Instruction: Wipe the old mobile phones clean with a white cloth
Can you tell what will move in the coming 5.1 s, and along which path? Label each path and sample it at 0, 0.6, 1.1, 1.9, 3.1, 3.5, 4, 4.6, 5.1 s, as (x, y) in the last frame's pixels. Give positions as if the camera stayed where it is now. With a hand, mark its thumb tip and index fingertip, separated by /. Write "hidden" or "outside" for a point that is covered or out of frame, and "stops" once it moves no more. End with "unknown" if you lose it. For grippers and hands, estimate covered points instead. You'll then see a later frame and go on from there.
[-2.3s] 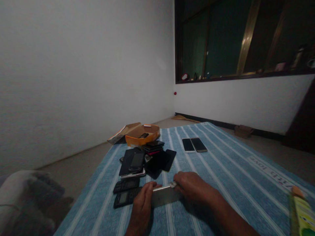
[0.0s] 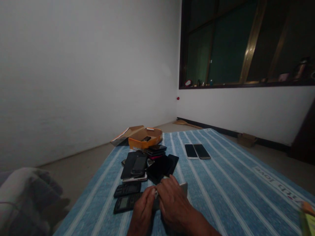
small white cloth: (156, 193) (157, 192) (156, 195) (156, 196) (158, 197) (166, 196) (163, 198) (178, 187) (159, 198)
left hand: (155, 190)/(160, 191) (158, 193)/(162, 189) (152, 204)/(154, 194) (151, 204)/(156, 197) (152, 204)/(157, 200) (155, 206)/(159, 200) (156, 202)/(160, 200) stops
right hand: (161, 199)/(155, 197) (164, 196)/(158, 195) (165, 198)/(159, 196) (164, 203)/(158, 199) (166, 202)/(157, 196) (172, 197)/(168, 198) (167, 200)/(163, 200) (184, 185)/(179, 188) (165, 200)/(160, 201)

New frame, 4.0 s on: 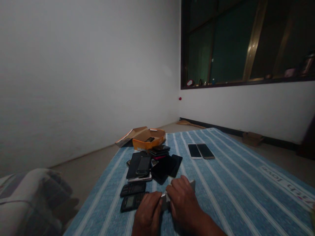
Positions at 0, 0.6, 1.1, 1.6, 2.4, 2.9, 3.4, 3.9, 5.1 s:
small white cloth: (167, 197) (182, 186) (164, 197) (180, 187) (168, 192) (185, 183) (167, 195) (163, 197) (183, 186)
left hand: (161, 201)/(165, 198) (159, 200)/(162, 197) (160, 201)/(164, 198) (158, 199)/(161, 195) (157, 199)/(160, 195) (156, 199)/(159, 194) (157, 200)/(161, 197) (157, 200)/(161, 197) (156, 198)/(160, 195)
right hand: (172, 198)/(168, 199) (188, 184)/(184, 187) (170, 199)/(165, 199) (186, 185)/(181, 188) (173, 196)/(169, 196) (192, 186)/(187, 187) (172, 198)/(168, 197) (168, 199)/(165, 198) (190, 184)/(185, 187)

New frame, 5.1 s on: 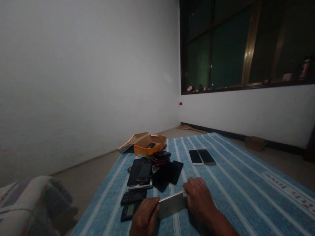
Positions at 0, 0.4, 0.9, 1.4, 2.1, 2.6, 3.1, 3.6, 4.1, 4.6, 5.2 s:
silver smartphone: (173, 204) (173, 205) (174, 205) (174, 205) (175, 206) (176, 205) (176, 206) (174, 207) (176, 204) (176, 199) (167, 196)
small white cloth: (185, 193) (171, 202) (182, 195) (186, 192) (181, 197) (165, 206) (187, 191) (173, 203) (191, 182) (191, 181) (173, 184)
left hand: (157, 206)/(161, 203) (157, 207)/(162, 204) (159, 205)/(162, 202) (159, 207)/(162, 202) (160, 208)/(164, 205) (161, 209)/(166, 207) (160, 210)/(164, 207) (162, 210)/(166, 210) (160, 209)/(164, 205) (160, 206)/(163, 205) (160, 204)/(164, 197)
right hand: (191, 191)/(186, 195) (176, 204)/(171, 203) (186, 192)/(182, 194) (191, 190)/(186, 192) (185, 194)/(182, 198) (172, 206)/(169, 206) (191, 187)/(186, 191) (175, 201)/(172, 203) (191, 185)/(187, 185) (192, 184)/(188, 182) (179, 189)/(169, 181)

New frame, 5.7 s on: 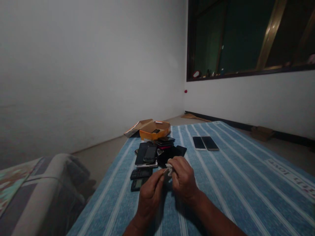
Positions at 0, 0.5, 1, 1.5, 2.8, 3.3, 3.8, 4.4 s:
silver smartphone: (166, 179) (160, 183) stops
small white cloth: (169, 169) (158, 167) (162, 165) (164, 162) (168, 169) (168, 169) (168, 167) (169, 171)
left hand: (164, 178)/(169, 171) (161, 174)/(164, 174) (160, 173)/(163, 167) (159, 170)/(160, 161) (154, 170)/(158, 164) (155, 170)/(158, 165) (155, 170)/(158, 165) (155, 171)/(157, 167)
right hand: (176, 170)/(166, 165) (158, 170)/(156, 173) (167, 167)/(162, 166) (170, 165)/(161, 162) (169, 174)/(162, 171) (169, 174)/(162, 170) (168, 171)/(162, 164) (169, 174)/(163, 172)

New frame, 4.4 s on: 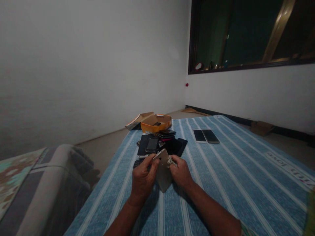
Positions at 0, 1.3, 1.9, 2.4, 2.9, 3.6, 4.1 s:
silver smartphone: (163, 170) (178, 171) stops
small white cloth: (170, 161) (178, 170) (181, 166) (174, 169) (187, 162) (186, 162) (182, 164)
left hand: (157, 160)/(159, 157) (168, 174)/(168, 164) (167, 173)/(171, 165) stops
right hand: (170, 164)/(164, 162) (180, 168)/(178, 169) (185, 165)/(180, 165) (179, 169)/(173, 167) (190, 161)/(186, 162) (191, 161)/(185, 160) (188, 164)/(181, 159)

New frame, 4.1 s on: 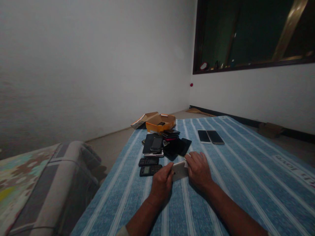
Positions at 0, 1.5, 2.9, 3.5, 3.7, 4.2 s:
small white cloth: (186, 163) (197, 155) (190, 163) (187, 166) (188, 165) (175, 171)
left hand: (171, 171)/(174, 164) (171, 170)/(173, 163) (172, 174)/(174, 170) (174, 176)/(173, 177) (177, 179)/(173, 174) (179, 185)/(175, 170)
right hand: (191, 163)/(184, 158) (199, 158)/(193, 154) (196, 165)/(190, 159) (191, 167)/(187, 164) (191, 168)/(187, 163) (179, 179)/(172, 174)

